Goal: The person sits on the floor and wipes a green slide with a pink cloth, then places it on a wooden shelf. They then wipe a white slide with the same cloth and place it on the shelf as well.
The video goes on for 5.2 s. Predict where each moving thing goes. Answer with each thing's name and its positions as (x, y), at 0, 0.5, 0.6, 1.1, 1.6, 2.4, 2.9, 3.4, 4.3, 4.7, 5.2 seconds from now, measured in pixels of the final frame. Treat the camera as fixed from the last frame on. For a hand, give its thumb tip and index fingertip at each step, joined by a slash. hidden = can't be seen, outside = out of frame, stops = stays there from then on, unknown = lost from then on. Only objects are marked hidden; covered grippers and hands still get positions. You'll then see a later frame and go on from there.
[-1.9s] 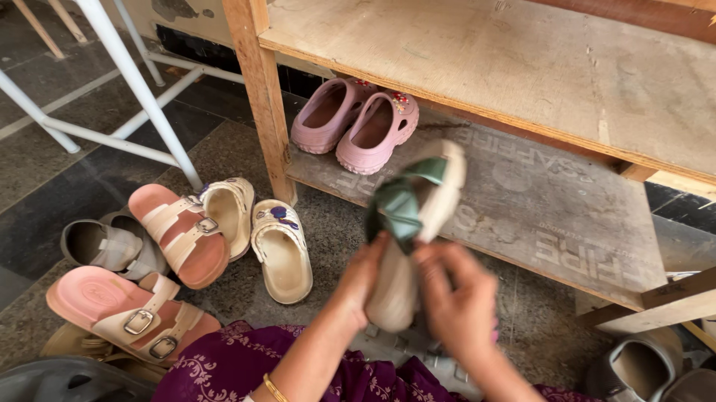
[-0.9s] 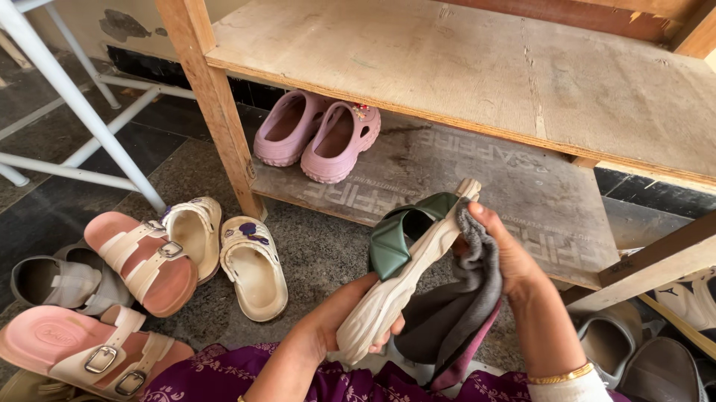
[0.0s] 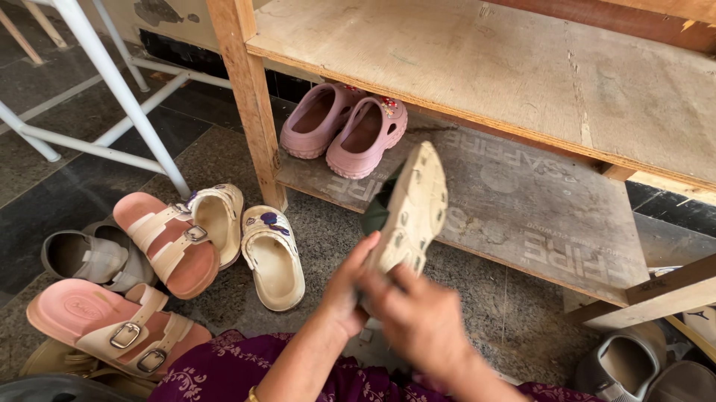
green-strapped slide with cream sole: (408, 221) (428, 257) (421, 241) (431, 252) (406, 218) (421, 224) (414, 239) (406, 232) (390, 225) (432, 250) (430, 242)
pink and grey cloth: (375, 293) (453, 316) (422, 335) (492, 286) (390, 327) (460, 317) (435, 320) (401, 310) (357, 326) (490, 273) (469, 299)
left hand: (374, 232)/(407, 239) (404, 255)/(427, 263) (391, 249)/(408, 249) (414, 285)/(401, 260) (390, 272)/(380, 243) (407, 276)/(405, 240) (407, 267)/(395, 245) (394, 259)/(387, 242) (355, 226)/(390, 233) (388, 246)/(437, 265) (416, 311)/(402, 226)
right hand: (377, 299)/(364, 276) (462, 220)/(470, 212) (415, 255)/(416, 235) (522, 206)/(523, 197) (396, 271)/(391, 242) (495, 218)/(499, 206) (449, 227)/(444, 220) (405, 256)/(405, 234) (370, 299)/(360, 278) (517, 199)/(514, 193) (504, 211)/(518, 205)

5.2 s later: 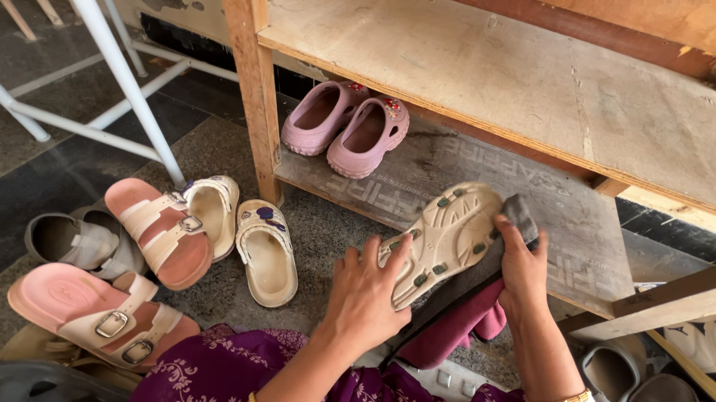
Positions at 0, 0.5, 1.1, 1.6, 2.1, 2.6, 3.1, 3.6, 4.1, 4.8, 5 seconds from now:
green-strapped slide with cream sole: (432, 248) (413, 262) (430, 256) (403, 228) (400, 230) (430, 245) (388, 224) (379, 215) (425, 237) (419, 236) (422, 246)
pink and grey cloth: (465, 307) (432, 324) (477, 303) (393, 298) (425, 315) (441, 309) (381, 320) (362, 337) (430, 315) (430, 321) (461, 297)
left hand: (414, 315)/(405, 230) (407, 300)/(393, 257) (396, 286)/(404, 247) (377, 243)/(384, 239) (384, 250)/(382, 237) (400, 266)/(401, 244) (355, 228)/(377, 237) (344, 224)/(378, 236) (409, 265)/(408, 236) (396, 260)/(397, 242) (391, 253)/(414, 262)
right hand: (505, 222)/(518, 217) (439, 248)/(455, 226) (508, 220)/(503, 216) (378, 276)/(388, 240) (439, 246)/(443, 226) (482, 231)/(470, 230) (374, 289)/(380, 256) (359, 313)/(351, 279) (463, 229)/(469, 217) (464, 229)/(473, 222) (494, 219)/(480, 224)

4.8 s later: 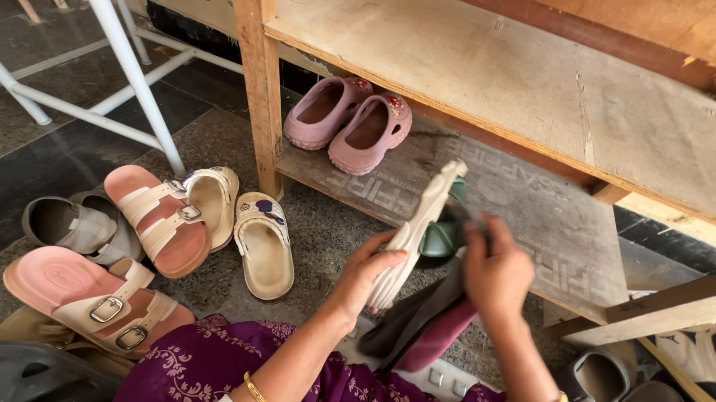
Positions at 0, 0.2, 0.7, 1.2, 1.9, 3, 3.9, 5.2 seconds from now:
green-strapped slide with cream sole: (423, 232) (426, 242) (391, 269) (407, 284) (403, 320) (398, 306) (391, 291) (389, 270)
pink and grey cloth: (431, 318) (462, 295) (437, 319) (463, 318) (454, 327) (480, 314) (464, 313) (432, 308)
left hand: (399, 256)/(400, 238) (395, 249)/(417, 259) (394, 262)/(402, 244) (405, 272)/(415, 258) (442, 322)/(435, 262) (425, 292)/(429, 273) (408, 281)/(416, 256) (373, 225)/(396, 246)
right hand: (468, 227)/(477, 220) (499, 217)/(485, 222) (436, 247)/(454, 219) (473, 231)/(474, 213) (434, 253)/(435, 232) (469, 238)/(476, 222) (478, 235)/(470, 236) (443, 248)/(442, 244)

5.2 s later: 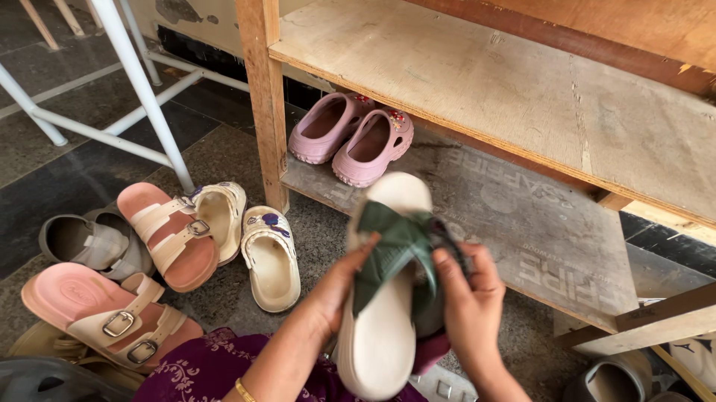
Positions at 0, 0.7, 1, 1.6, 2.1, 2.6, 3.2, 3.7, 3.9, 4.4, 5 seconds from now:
green-strapped slide with cream sole: (389, 281) (330, 251) (393, 287) (354, 265) (361, 258) (392, 231) (417, 260) (409, 239) (405, 233) (400, 220) (418, 229)
pink and grey cloth: (432, 318) (393, 357) (399, 355) (411, 352) (410, 345) (398, 337) (421, 326) (410, 342) (405, 344) (390, 333) (406, 345)
left hand: (373, 238)/(395, 258) (318, 221)/(328, 225) (389, 253)/(385, 248) (330, 234)/(358, 235) (316, 220)/(338, 227) (363, 244)/(376, 246) (382, 261)/(385, 258) (381, 251)/(371, 233) (392, 257)/(366, 232) (362, 245)/(370, 232) (404, 267)/(392, 226)
right hand: (441, 259)/(440, 254) (373, 305)/(369, 285) (407, 291)/(415, 294) (403, 289)/(393, 264) (400, 292)/(410, 261) (405, 276)/(405, 254) (437, 259)/(449, 250) (422, 261)/(423, 250) (404, 277)/(415, 267) (388, 300)/(389, 252) (425, 265)/(429, 245)

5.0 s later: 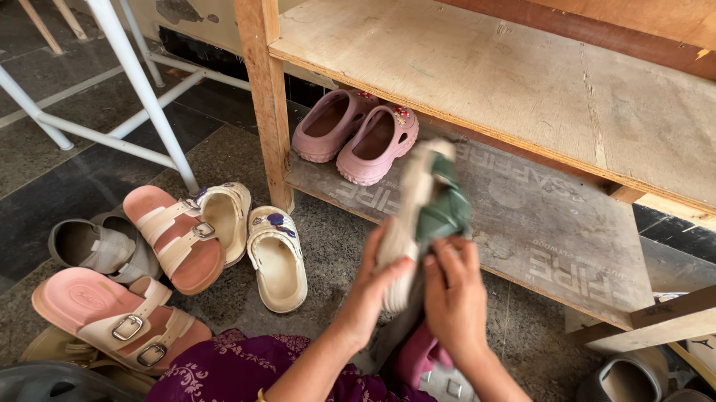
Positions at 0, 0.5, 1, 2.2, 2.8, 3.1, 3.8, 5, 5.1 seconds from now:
green-strapped slide with cream sole: (423, 223) (440, 243) (428, 243) (417, 241) (419, 242) (391, 245) (378, 222) (415, 258) (424, 265)
pink and grey cloth: (412, 341) (419, 344) (426, 333) (440, 304) (413, 332) (397, 328) (440, 305) (446, 323) (449, 337)
left hand: (409, 263)/(396, 220) (427, 289)/(414, 237) (431, 296)/(416, 246) (376, 262)/(392, 235) (391, 267)/(394, 241) (368, 255)/(372, 242) (340, 234)/(367, 230) (405, 305)/(390, 217) (410, 307)/(396, 224)
right hand: (430, 259)/(434, 239) (447, 264)/(456, 271) (450, 251)/(448, 241) (482, 235)/(477, 225) (431, 260)/(437, 247) (408, 284)/(395, 245) (465, 253)/(446, 239) (449, 283)/(435, 252) (449, 294)/(427, 267)

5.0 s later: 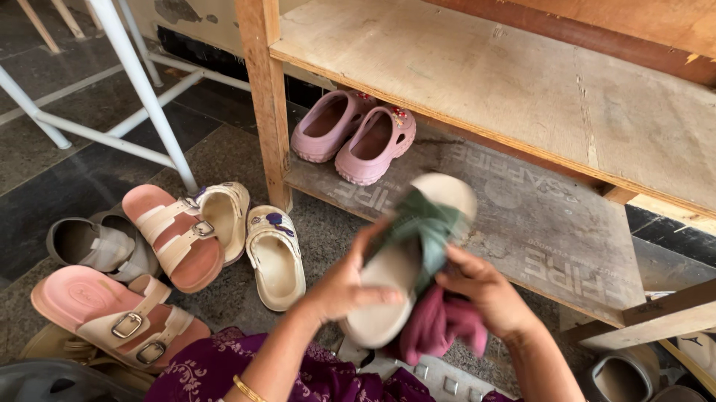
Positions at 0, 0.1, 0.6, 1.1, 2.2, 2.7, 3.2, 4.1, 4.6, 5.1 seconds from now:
green-strapped slide with cream sole: (412, 259) (420, 266) (422, 261) (410, 272) (407, 260) (412, 275) (415, 278) (393, 253) (404, 261) (421, 276)
pink and grey cloth: (442, 324) (445, 337) (489, 286) (484, 315) (441, 329) (479, 290) (475, 325) (404, 323) (444, 254) (471, 254)
left hand: (402, 306)/(387, 219) (407, 308)/(393, 226) (402, 297)/(392, 226) (390, 302)/(398, 232) (392, 294)/(419, 262) (391, 288)/(400, 246) (395, 285)/(405, 251) (369, 245)/(374, 231) (374, 250)/(381, 239) (392, 258)/(397, 245)
right hand: (445, 284)/(432, 254) (446, 295)/(424, 268) (520, 226)/(528, 205) (479, 268)/(462, 259) (434, 265)/(439, 261) (515, 225)/(511, 219) (464, 264)/(459, 268) (420, 264)/(407, 245) (431, 264)/(436, 233) (487, 243)/(483, 224)

